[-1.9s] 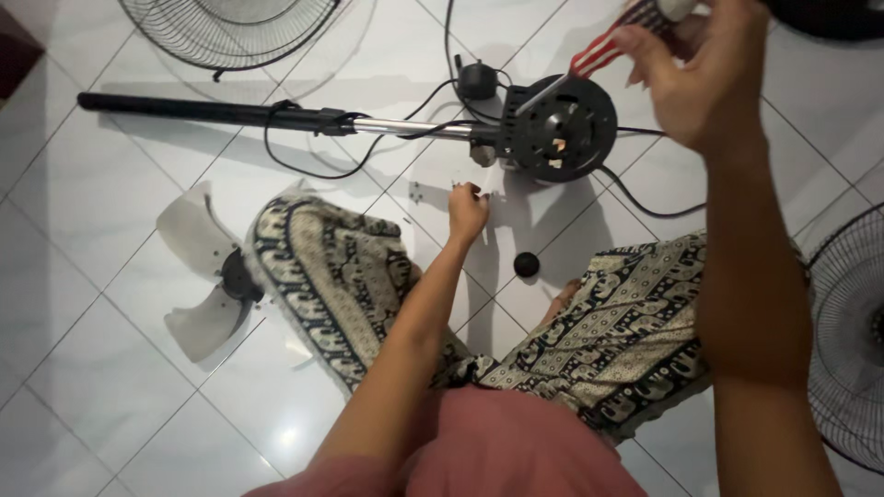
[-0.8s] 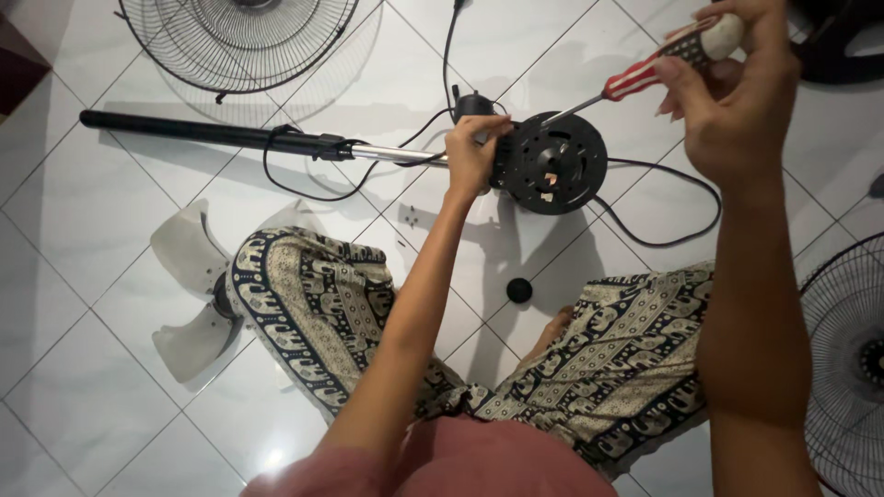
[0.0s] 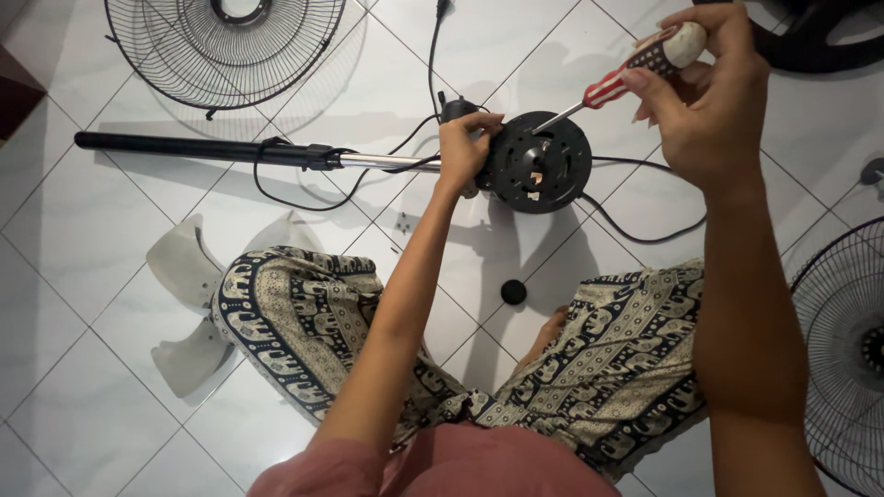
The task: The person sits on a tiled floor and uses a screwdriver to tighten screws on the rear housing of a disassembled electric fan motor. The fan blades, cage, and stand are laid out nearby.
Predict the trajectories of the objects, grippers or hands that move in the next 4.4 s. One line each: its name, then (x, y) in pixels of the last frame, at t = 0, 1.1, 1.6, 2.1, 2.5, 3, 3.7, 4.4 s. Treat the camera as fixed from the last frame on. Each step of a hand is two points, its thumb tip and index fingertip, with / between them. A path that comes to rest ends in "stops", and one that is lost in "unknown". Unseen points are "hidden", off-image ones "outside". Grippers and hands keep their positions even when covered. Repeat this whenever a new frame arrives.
screwdriver with stars-and-stripes handle: (609, 87) (597, 83) (583, 89) (583, 82) (583, 81) (573, 79) stops
left hand: (487, 133)/(501, 116) (499, 120)/(514, 110) (503, 122)/(520, 109) (505, 105)/(521, 103) (501, 110)/(521, 103) (506, 118)/(522, 115) (501, 116)/(511, 107) (502, 122)/(514, 111)
right hand: (635, 69)/(673, 38) (639, 75)/(651, 63) (615, 77)/(627, 64) (614, 71)/(607, 83) (621, 71)/(610, 78) (602, 74)/(592, 74) stops

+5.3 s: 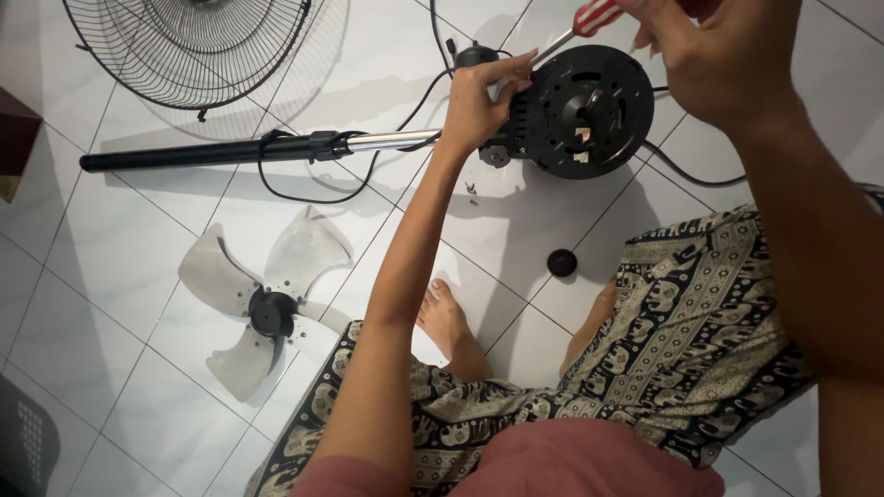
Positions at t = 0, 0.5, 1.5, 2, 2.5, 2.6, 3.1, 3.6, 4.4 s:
screwdriver with stars-and-stripes handle: (597, 15) (595, 20) (566, 32) (556, 40) (573, 29) (554, 43) (568, 41) (569, 42) (578, 36)
left hand: (518, 85)/(536, 48) (519, 85)/(531, 41) (539, 92)/(535, 51) (529, 75)/(538, 68) (530, 78)/(536, 69) (523, 77)/(535, 69) (516, 76)/(540, 71) (543, 110)/(530, 71) (542, 115)/(526, 77)
right hand: outside/(629, 2) outside/(624, 8) (571, 11)/(574, 20) (571, 54)/(575, 10) (544, 46)/outside (565, 50)/(568, 13) (556, 2)/outside (579, 34)/outside (588, 21)/outside

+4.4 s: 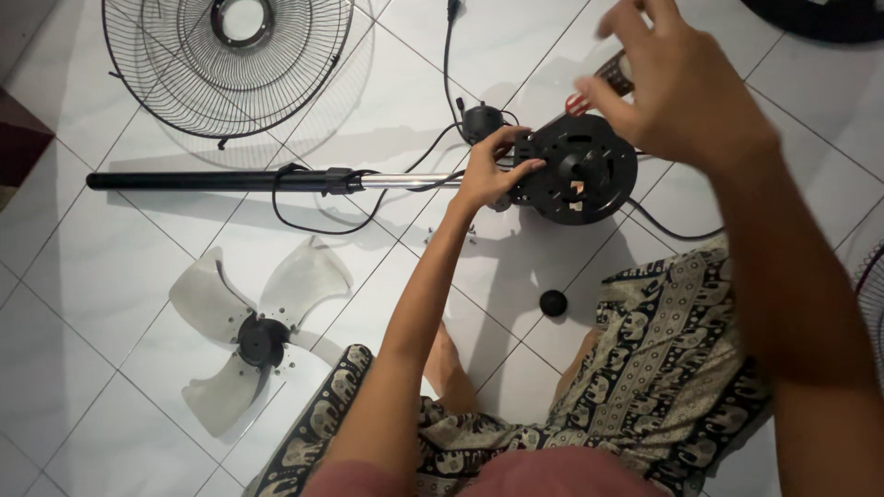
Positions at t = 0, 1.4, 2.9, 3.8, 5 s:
screwdriver with stars-and-stripes handle: (583, 99) (569, 102) (564, 76) (554, 80) (554, 81)
left hand: (540, 165)/(529, 132) (546, 161)/(530, 129) stops
right hand: (592, 89)/(616, 52) (571, 107)/(596, 73) (576, 71)/(576, 44) (553, 94)/(567, 56) (531, 78)/(577, 37)

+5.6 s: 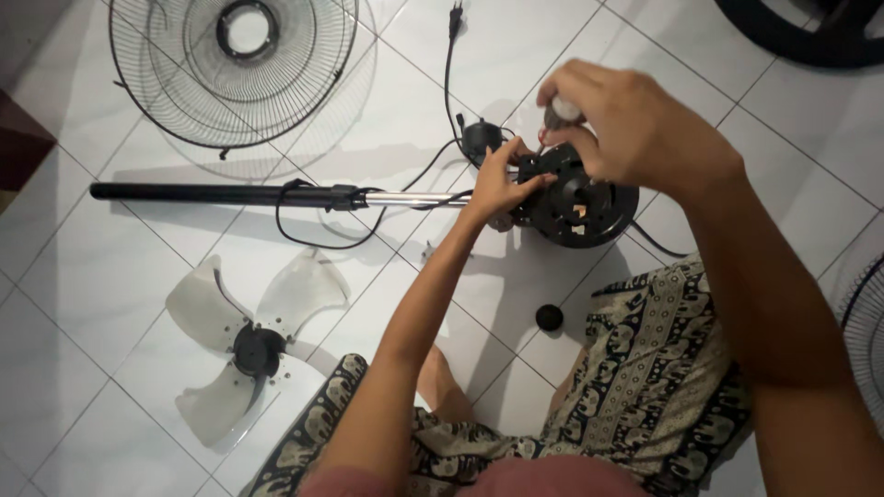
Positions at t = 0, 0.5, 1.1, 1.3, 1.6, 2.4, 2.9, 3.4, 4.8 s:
screwdriver with stars-and-stripes handle: (554, 124) (547, 122) (564, 122) (569, 122) (558, 121) (559, 122) (574, 126) (566, 103) (627, 214)
left hand: (552, 185)/(527, 167) (555, 184)/(529, 157) (549, 178)/(523, 157) (550, 182)/(524, 162) (551, 184)/(523, 160) (551, 183)/(524, 161) (547, 184)/(522, 153) (381, 246)/(377, 247) (404, 257)/(392, 256)
right hand: (553, 136)/(556, 106) (547, 117)/(547, 83) (553, 93)/(595, 80) (564, 110)/(587, 80) (554, 131)/(566, 99) (564, 129)/(568, 99) (579, 97)/(623, 89) (602, 49)/(622, 74) (656, 217)/(625, 221)

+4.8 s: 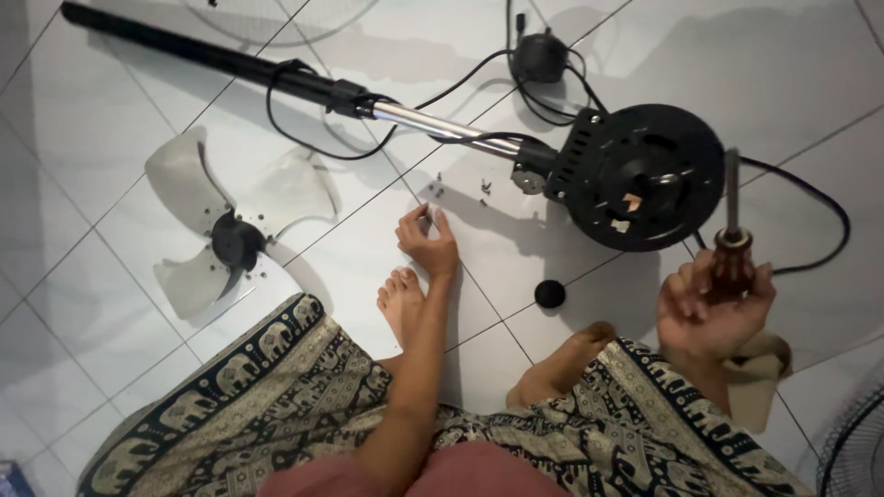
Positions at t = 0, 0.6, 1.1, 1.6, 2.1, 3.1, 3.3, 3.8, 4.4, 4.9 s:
screwdriver with stars-and-stripes handle: (732, 254) (723, 278) (779, 297) (797, 303) (784, 318) (769, 319) (766, 316) (775, 300) (774, 244) (767, 254)
small metal screw: (428, 208) (434, 197) (530, 173) (613, 214) (564, 175) (598, 180) (596, 178) (603, 176) (582, 161) (601, 175)
left hand: (440, 211)/(427, 207) (438, 200)/(434, 197) (526, 185)/(527, 171) (598, 217)/(598, 206) (556, 183)/(554, 171) (589, 186)/(592, 171) (587, 186)/(589, 166) (592, 183)/(597, 169) (577, 171)/(580, 154) (590, 184)/(594, 167)
right hand: (768, 269)/(726, 262) (764, 289)/(723, 284) (824, 321)/(779, 310) (842, 333)/(799, 327) (844, 357)/(812, 347) (825, 357)/(798, 350) (821, 353)/(796, 347) (828, 336)/(792, 334) (781, 296)/(756, 278) (777, 294)/(757, 279)

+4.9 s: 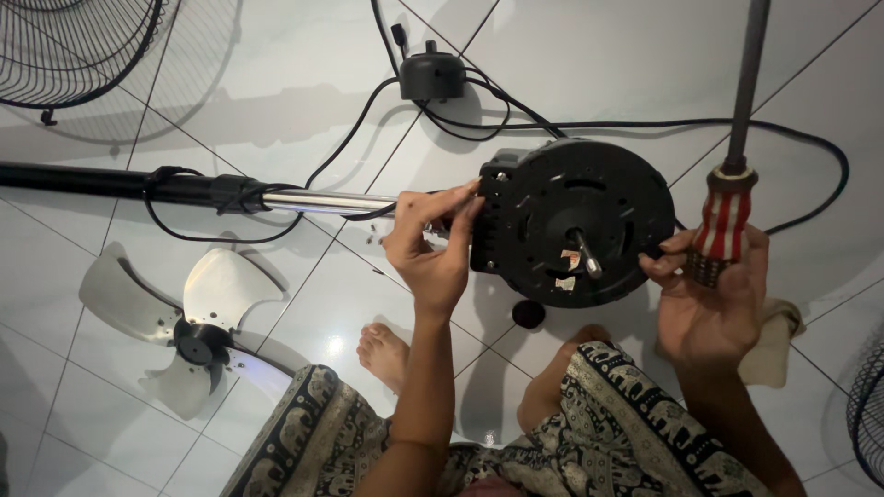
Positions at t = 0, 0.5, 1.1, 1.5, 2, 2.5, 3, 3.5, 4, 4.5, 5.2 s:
screwdriver with stars-and-stripes handle: (727, 210) (734, 203) (725, 197) (718, 201) (723, 202) (722, 205) (724, 206) (720, 205) (716, 205) (726, 199) (721, 187)
small metal screw: (482, 191) (485, 210) hidden hidden hidden hidden hidden hidden hidden hidden hidden
left hand: (475, 201)/(467, 189) (475, 216)/(473, 187) (494, 227)/(494, 188) (523, 225)/(528, 192) (521, 216)/(538, 185) (518, 210)/(537, 181) (513, 208)/(520, 176) (514, 210)/(520, 175) (522, 209)/(543, 177) (527, 220)/(544, 195) (528, 210)/(543, 188)
right hand: (740, 268)/(720, 241) (747, 265)/(727, 236) (744, 258)/(726, 229) (738, 261)/(721, 230) (744, 266)/(722, 230) (746, 269)/(726, 235) (755, 267)/(727, 240) (751, 266)/(726, 240) (747, 260)/(724, 236) (756, 250)/(731, 224) (754, 229)/(729, 199)

